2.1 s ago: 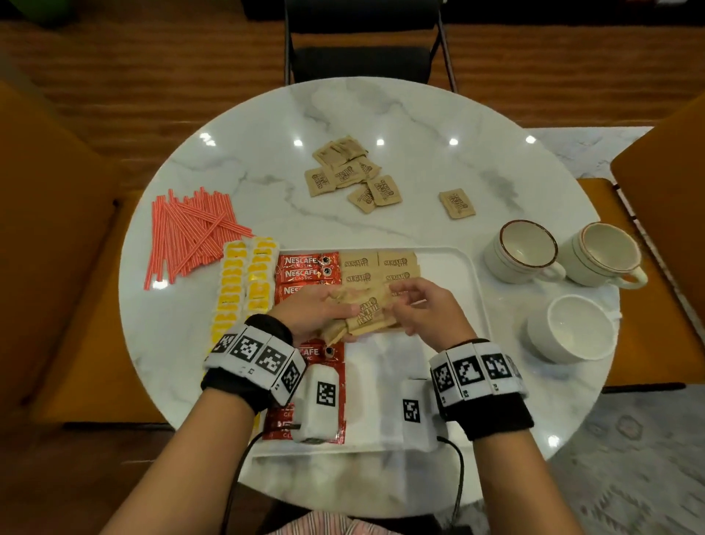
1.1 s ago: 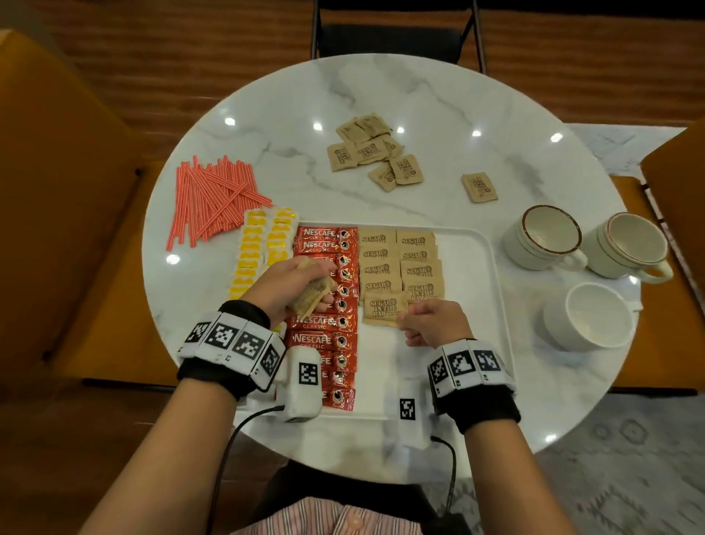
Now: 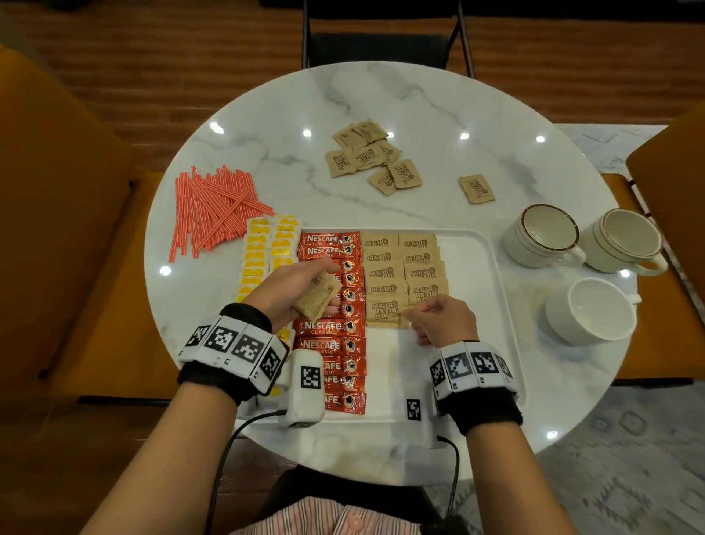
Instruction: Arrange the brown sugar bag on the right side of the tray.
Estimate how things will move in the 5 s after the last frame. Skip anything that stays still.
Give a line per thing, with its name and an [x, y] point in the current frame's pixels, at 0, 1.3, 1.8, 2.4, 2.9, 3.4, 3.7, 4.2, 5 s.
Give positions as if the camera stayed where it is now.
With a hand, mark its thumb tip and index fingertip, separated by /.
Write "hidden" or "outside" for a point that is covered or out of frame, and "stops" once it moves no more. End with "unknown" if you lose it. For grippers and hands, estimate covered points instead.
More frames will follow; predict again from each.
brown sugar packet: [317, 296] [432, 296] [440, 310] [435, 314] [431, 313] stops
left hand: [332, 255]/[344, 267] [424, 305]/[419, 288] [417, 294]/[416, 291] [384, 290]/[384, 284] [383, 292]/[382, 285] [384, 293]/[383, 287] [383, 292]/[382, 286] [379, 292]/[377, 285] [393, 171]/[362, 173]
right hand: [404, 310]/[414, 311] [442, 298]/[444, 283] [449, 313]/[450, 309] [445, 320]/[453, 318] [439, 315]/[452, 315] [438, 311]/[451, 313] [441, 303]/[451, 302] [444, 299]/[447, 297] [461, 190]/[469, 174]

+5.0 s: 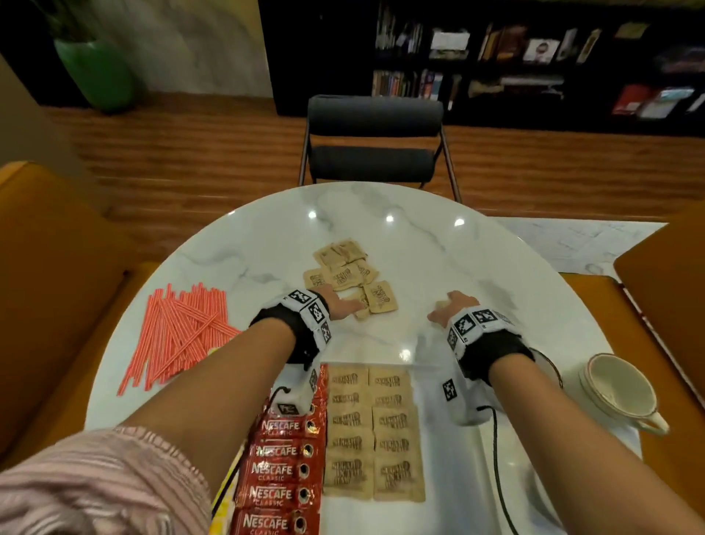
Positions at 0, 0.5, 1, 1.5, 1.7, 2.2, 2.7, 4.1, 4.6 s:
brown sugar packet: [442, 307] [431, 303] [427, 320] [388, 406] [374, 441] [359, 463] [365, 489] [362, 483] [362, 483]
brown sugar packet: [380, 297] [376, 295] [372, 294] [349, 394] [327, 416] [314, 447] [294, 463] [305, 474] [365, 510]
brown sugar packet: [359, 308] [354, 337] [349, 371] [342, 412] [317, 453] [300, 468] [284, 484] [292, 452] [344, 488]
right hand: [435, 321]/[446, 301] [433, 316]/[440, 307] [418, 312]/[424, 308] [378, 414]/[395, 398] [371, 465]/[378, 444] [361, 488]/[369, 476] [375, 519]/[380, 522] [369, 496]/[382, 507] [374, 501]/[374, 484]

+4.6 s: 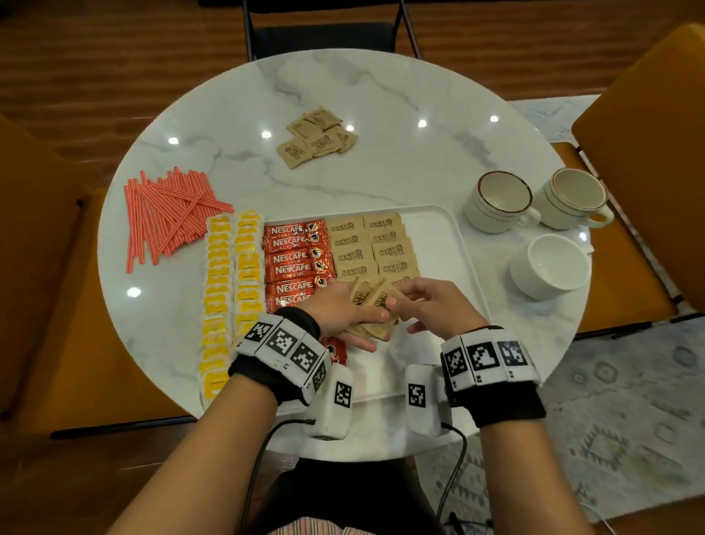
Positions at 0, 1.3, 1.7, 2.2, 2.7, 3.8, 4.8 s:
brown sugar packet: [380, 306] [393, 295] [422, 300] [407, 306] stops
brown sugar packet: [360, 292] [359, 294] [346, 293] [340, 291] [357, 285] [366, 275] [368, 305]
left hand: [389, 315]/[391, 297] [386, 292]/[380, 284] [367, 285]/[365, 280] [362, 285]/[360, 283] [370, 312]/[358, 289] [380, 310]/[370, 277] [376, 304]/[373, 288]
right hand: [387, 298]/[384, 290] [407, 296]/[408, 292] [436, 299]/[433, 297] [422, 302]/[423, 301] [419, 300]/[425, 299] [412, 283]/[417, 277] [376, 288]/[390, 274]

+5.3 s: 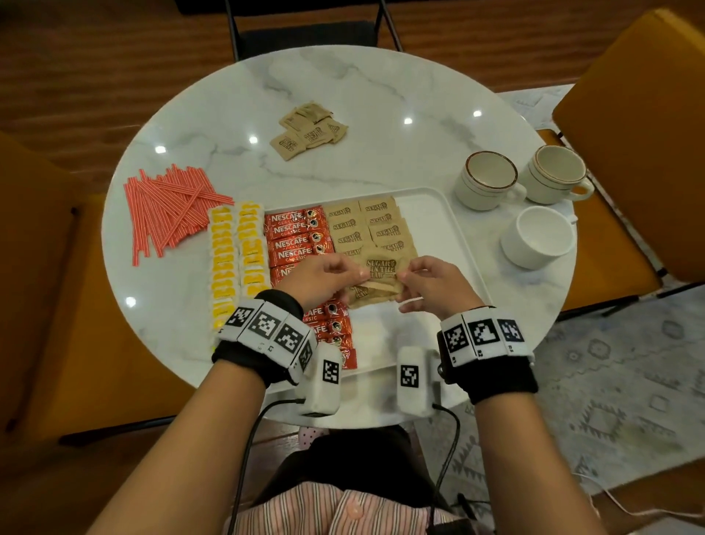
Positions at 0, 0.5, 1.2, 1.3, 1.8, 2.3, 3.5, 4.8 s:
brown sugar packet: [381, 271] [371, 307] stops
brown sugar packet: [316, 135] [316, 135] [316, 135] [316, 135] [316, 135] [316, 135] [318, 169] [402, 266]
brown sugar packet: [337, 130] [337, 130] [337, 130] [337, 130] [337, 130] [337, 130] [305, 160] [362, 248]
brown sugar packet: [287, 145] [287, 145] [287, 145] [287, 145] [287, 145] [289, 142] [295, 163] [361, 270]
left hand: [366, 273]/[364, 280] [340, 284]/[337, 280] [332, 283]/[330, 280] [330, 280]/[328, 278] [311, 203]/[306, 194] [290, 136]/[269, 136] [305, 155]/[317, 157] [383, 256]/[390, 239]
right hand: [398, 276]/[403, 276] [389, 305]/[392, 304] [387, 303]/[393, 304] [387, 299]/[395, 300] [357, 190]/[366, 184] [323, 138]/[339, 127] [309, 183]/[315, 168] [415, 273]/[418, 268]

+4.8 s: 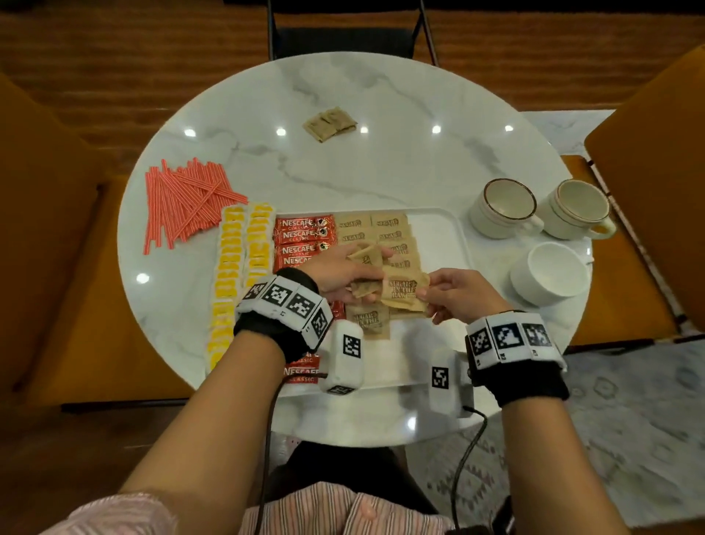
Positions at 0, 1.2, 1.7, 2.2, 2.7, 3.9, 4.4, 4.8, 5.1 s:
brown sugar packet: [404, 289] [412, 319] stops
brown sugar packet: [367, 265] [354, 283] [354, 288] [378, 292] [384, 301] [370, 341] stops
brown sugar packet: [362, 287] [347, 295] [350, 299] [358, 278] [348, 312] [323, 293] [323, 295] [331, 296] [361, 308]
left hand: [386, 276]/[395, 260] [363, 283]/[369, 268] [362, 287]/[369, 272] [380, 285]/[383, 273] [379, 291]/[374, 284] [338, 291]/[336, 280] [337, 291]/[335, 280] [339, 293]/[340, 284] [362, 306]/[359, 302]
right hand: [417, 296]/[420, 293] [424, 319]/[433, 319] [424, 317]/[433, 317] [404, 278]/[412, 279] [393, 292]/[400, 292] [382, 341]/[395, 338] [382, 341]/[393, 341] [381, 335]/[392, 337] [399, 304]/[410, 309]

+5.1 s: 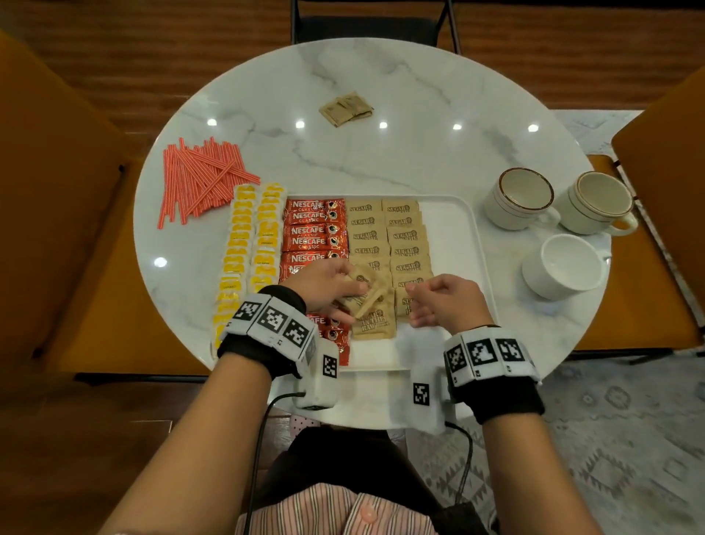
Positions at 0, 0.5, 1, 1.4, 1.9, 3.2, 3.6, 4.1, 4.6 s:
brown sugar packet: [366, 289] [407, 305] [426, 324] [419, 323] [418, 323] hidden hidden hidden hidden
small bunch of brown sugar packets: [346, 109] [346, 109] [346, 109] [346, 109] [346, 109] [341, 113] [345, 133] [337, 157] [359, 199]
left hand: [367, 288]/[364, 284] [410, 305]/[408, 294] [389, 285]/[389, 280] [382, 287]/[380, 282] [375, 279]/[375, 272] [337, 125]/[327, 96] [343, 138]/[336, 120] [346, 150]/[351, 141] [365, 169]/[367, 176]
right hand: [405, 288]/[415, 293] [420, 304]/[422, 298] [443, 333]/[448, 330] [433, 331]/[441, 328] [434, 315]/[448, 317] [351, 124]/[344, 101] [354, 132]/[352, 129] [369, 163]/[373, 148] [368, 172]/[363, 166]

